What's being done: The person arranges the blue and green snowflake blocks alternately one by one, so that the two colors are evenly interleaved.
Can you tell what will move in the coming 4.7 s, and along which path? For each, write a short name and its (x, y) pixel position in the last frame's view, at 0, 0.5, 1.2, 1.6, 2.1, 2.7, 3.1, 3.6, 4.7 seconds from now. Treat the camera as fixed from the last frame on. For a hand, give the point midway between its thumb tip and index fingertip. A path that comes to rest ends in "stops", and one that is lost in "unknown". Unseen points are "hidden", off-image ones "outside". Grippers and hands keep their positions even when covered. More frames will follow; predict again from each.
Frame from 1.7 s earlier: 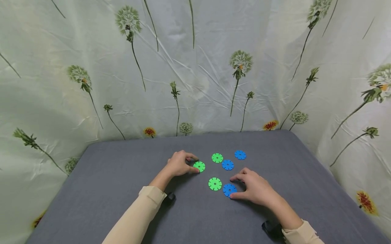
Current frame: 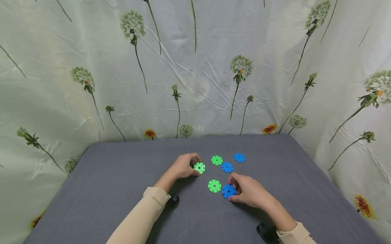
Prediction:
green snowflake block: (199, 168) (198, 166) (196, 167) (172, 163) (149, 166) stops
blue snowflake block: (229, 192) (229, 191) (230, 190) (229, 190) (229, 190) (229, 190) (228, 190) (228, 177) (185, 161)
left hand: (199, 170) (200, 169) (197, 169) (173, 165) (149, 169) stops
right hand: (227, 196) (226, 194) (227, 194) (226, 194) (226, 194) (226, 194) (226, 194) (226, 181) (180, 163)

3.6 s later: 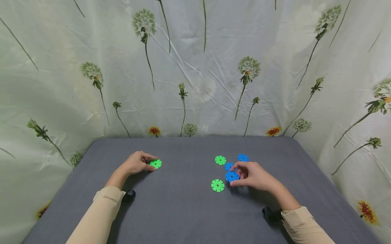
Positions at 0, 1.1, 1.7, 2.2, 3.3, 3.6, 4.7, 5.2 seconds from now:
blue snowflake block: (232, 177) (190, 160) (177, 162) (171, 162) stops
right hand: (230, 181) (185, 162) (173, 164) (166, 164) stops

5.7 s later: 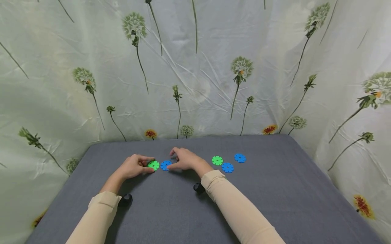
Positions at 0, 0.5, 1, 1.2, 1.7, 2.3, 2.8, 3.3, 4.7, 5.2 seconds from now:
left hand: (152, 165) (153, 166) (158, 163) (162, 163) (167, 165) stops
right hand: (166, 163) (181, 157) (195, 158) (200, 162) (211, 180) (212, 189) (213, 189) (213, 190) (214, 185) (215, 183)

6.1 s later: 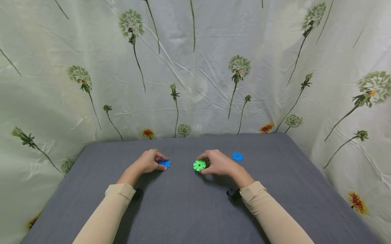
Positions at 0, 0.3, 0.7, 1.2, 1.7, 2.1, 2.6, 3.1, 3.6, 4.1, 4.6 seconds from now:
green snowflake block: (199, 165) (193, 161) (188, 160) (184, 161) (178, 163) stops
right hand: (196, 168) (190, 164) (185, 161) (180, 163) (175, 165) stops

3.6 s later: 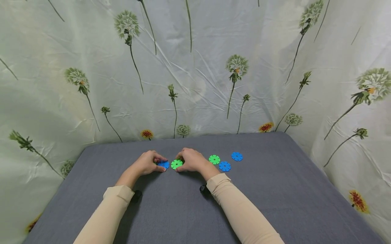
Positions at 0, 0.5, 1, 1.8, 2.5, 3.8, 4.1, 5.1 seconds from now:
left hand: (164, 166) (164, 167) (164, 167) (164, 167) (167, 166) (177, 166) stops
right hand: (173, 166) (173, 166) (173, 167) (173, 166) (192, 158) (215, 158) (219, 165) (222, 166)

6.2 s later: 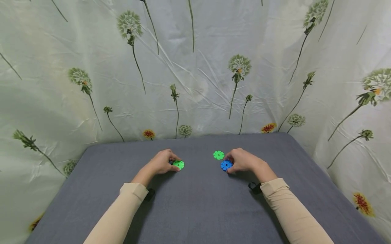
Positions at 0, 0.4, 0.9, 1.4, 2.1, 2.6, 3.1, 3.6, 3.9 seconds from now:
blue snowflake block: (226, 165) (223, 162) (209, 161) (201, 163) (192, 164) stops
right hand: (224, 167) (219, 163) (206, 163) (198, 165) (189, 166) stops

